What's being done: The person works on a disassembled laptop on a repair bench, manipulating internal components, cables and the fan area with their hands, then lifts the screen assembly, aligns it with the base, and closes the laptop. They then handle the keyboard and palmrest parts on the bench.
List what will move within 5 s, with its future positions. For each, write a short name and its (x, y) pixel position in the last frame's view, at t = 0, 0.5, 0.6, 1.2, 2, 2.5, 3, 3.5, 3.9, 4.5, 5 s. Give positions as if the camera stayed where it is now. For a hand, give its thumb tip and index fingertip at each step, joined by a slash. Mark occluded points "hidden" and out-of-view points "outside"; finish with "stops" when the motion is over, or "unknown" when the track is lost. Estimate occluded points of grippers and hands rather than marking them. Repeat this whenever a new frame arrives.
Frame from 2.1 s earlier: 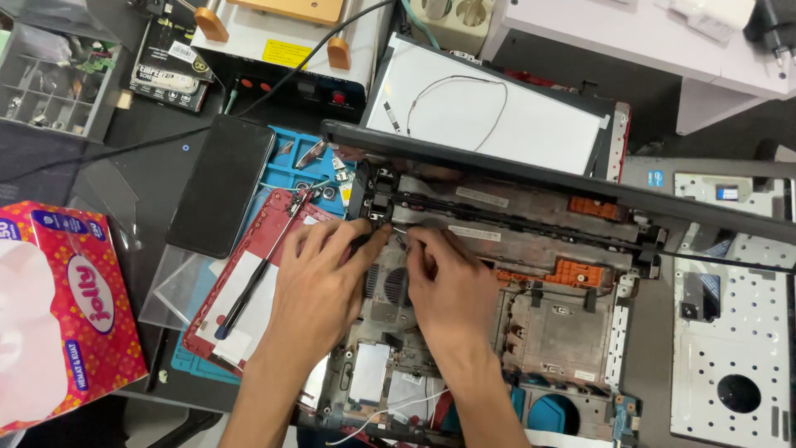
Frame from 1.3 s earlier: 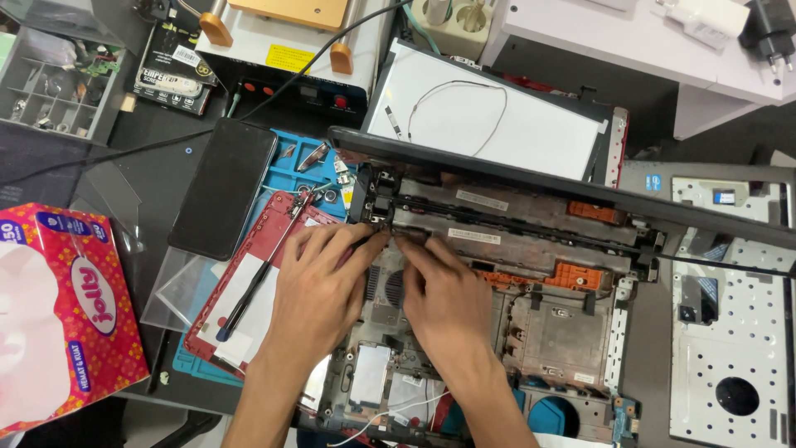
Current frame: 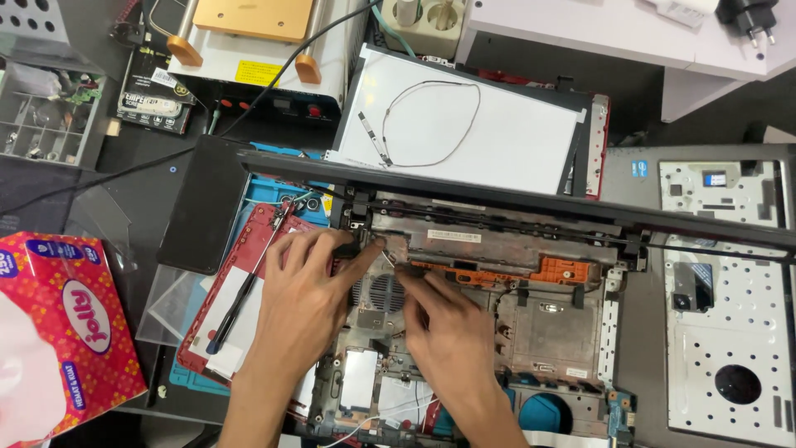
thin white and black antenna cable: (391, 261) (394, 261) (394, 262) (393, 260) (389, 260) (392, 259) (403, 273) (405, 274) (400, 281) stops
left hand: (339, 285)/(379, 239) (347, 286)/(377, 242) (351, 285)/(377, 242) (351, 282)/(372, 245) (354, 291)/(371, 248) (354, 301)/(380, 243) (353, 302)/(381, 243) (350, 301)/(378, 243) (353, 300)/(379, 241) (355, 305)/(382, 245) (348, 296)/(379, 244)
right hand: (414, 299)/(401, 273) (418, 295)/(408, 273) (419, 288)/(411, 271) (418, 297)/(408, 276) (414, 304)/(399, 259) (409, 302)/(400, 256) (409, 307)/(410, 275) (421, 302)/(417, 281) (413, 307)/(407, 286) (406, 314)/(398, 287) (404, 319)/(405, 284)

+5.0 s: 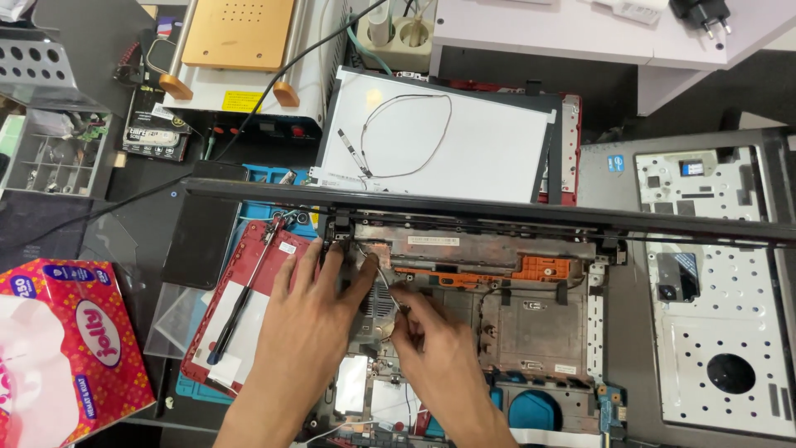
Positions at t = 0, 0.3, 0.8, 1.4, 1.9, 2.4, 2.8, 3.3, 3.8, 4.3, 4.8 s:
thin white and black antenna cable: (388, 289) (386, 284) (385, 280) (380, 274) (391, 301) (396, 287) (379, 270) (377, 265) (387, 280) (399, 287) (405, 292)
left hand: (339, 304)/(366, 252) (337, 303)/(370, 255) (331, 305)/(359, 252) (340, 303)/(359, 253) (335, 306)/(359, 252) (325, 302)/(337, 254) (338, 302)/(350, 256) (337, 309)/(359, 254) (337, 310)/(366, 258) (350, 322)/(365, 256) (346, 321)/(364, 262)
right hand: (396, 324)/(395, 290) (401, 332)/(391, 293) (409, 332)/(397, 291) (409, 332)/(393, 280) (411, 325)/(401, 316) (408, 313)/(410, 293) (415, 317)/(392, 277) (425, 324)/(391, 276) (419, 324)/(405, 290) (426, 329)/(415, 301) (431, 327)/(419, 300)

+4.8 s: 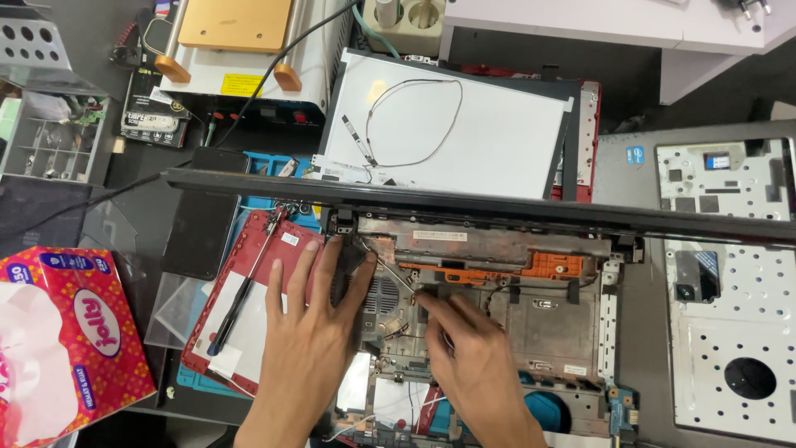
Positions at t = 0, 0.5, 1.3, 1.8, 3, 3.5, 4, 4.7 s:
left hand: (347, 317)/(365, 257) (358, 328)/(385, 276) (355, 336)/(365, 268) (360, 338)/(383, 271) (367, 329)/(395, 271) (370, 328)/(394, 270) (360, 329)/(391, 269) (368, 333)/(399, 274)
right hand: (435, 325)/(422, 296) (433, 321)/(426, 301) (437, 317)/(434, 305) (438, 310)/(439, 302) (436, 336)/(423, 304) (437, 339)/(423, 321) (437, 347)/(421, 320) (431, 367)/(421, 335)

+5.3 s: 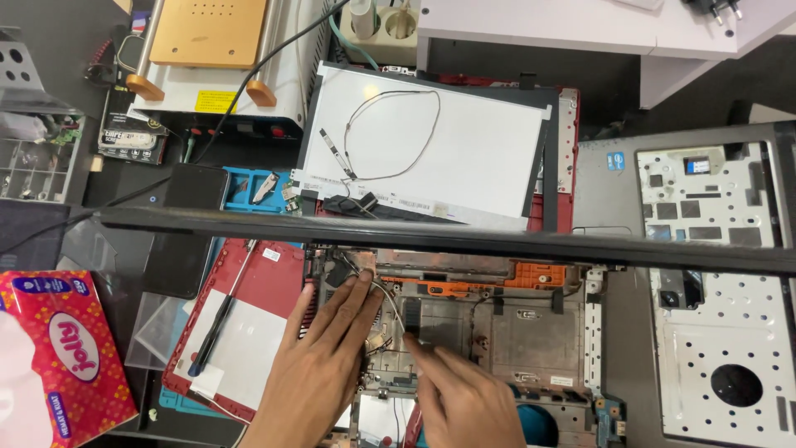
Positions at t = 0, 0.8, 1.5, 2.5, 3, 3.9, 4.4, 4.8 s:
left hand: (363, 349)/(373, 290) (360, 351)/(376, 289) (354, 342)/(380, 296) (352, 345)/(375, 294) (353, 345)/(373, 295) (347, 358)/(389, 312) (349, 345)/(377, 294) (354, 344)/(376, 294)
right hand: (429, 374)/(410, 336) (440, 370)/(419, 333) (431, 385)/(404, 305) (431, 392)/(412, 324) (417, 398)/(402, 335) (418, 405)/(401, 324) (420, 401)/(401, 323) (412, 390)/(407, 313)

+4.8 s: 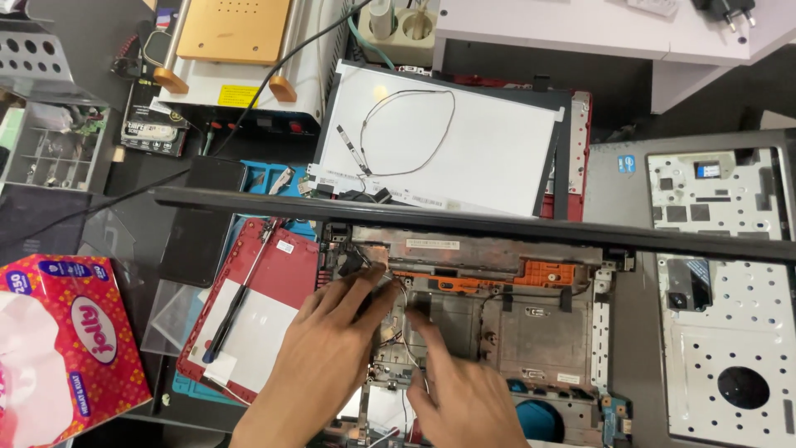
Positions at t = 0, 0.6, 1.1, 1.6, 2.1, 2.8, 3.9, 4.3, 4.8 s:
thin white and black antenna cable: (405, 307) (403, 312) (404, 319) (401, 328) (403, 327) (402, 326) (399, 333) (403, 322) (401, 332)
left hand: (365, 331)/(388, 283) (370, 335)/(385, 282) (372, 330)/(392, 281) (408, 361)/(390, 354) (416, 367)/(395, 352) (434, 410)/(406, 393) (349, 399)/(348, 392) (369, 378)/(355, 378) (423, 395)/(403, 373)
right hand: (420, 380)/(417, 304) (423, 352)/(413, 293) (425, 341)/(413, 290) (424, 347)/(408, 298) (422, 337)/(408, 301) (408, 325)/(405, 299) (400, 329)/(408, 304) stops

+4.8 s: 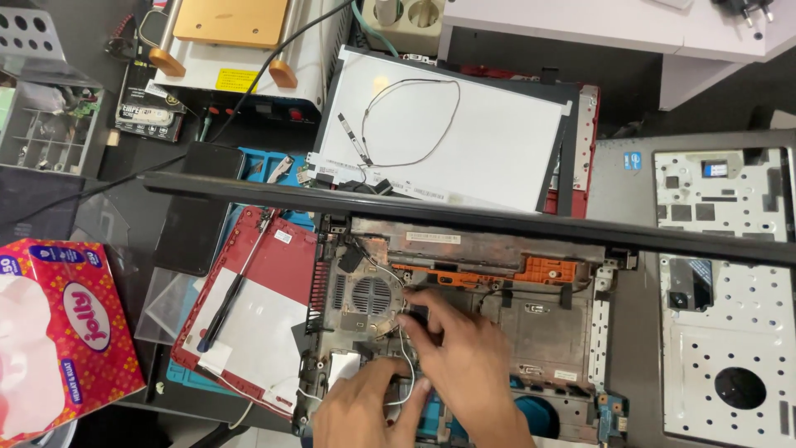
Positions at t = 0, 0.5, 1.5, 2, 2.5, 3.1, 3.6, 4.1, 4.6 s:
left hand: (422, 387)/(403, 365) (384, 346)/(376, 337) (387, 355)/(385, 341) (380, 348)/(375, 344) (382, 352)/(372, 354) (391, 360)/(381, 363) (385, 347)/(378, 347) (371, 381)/(378, 341) (369, 397)/(377, 347)

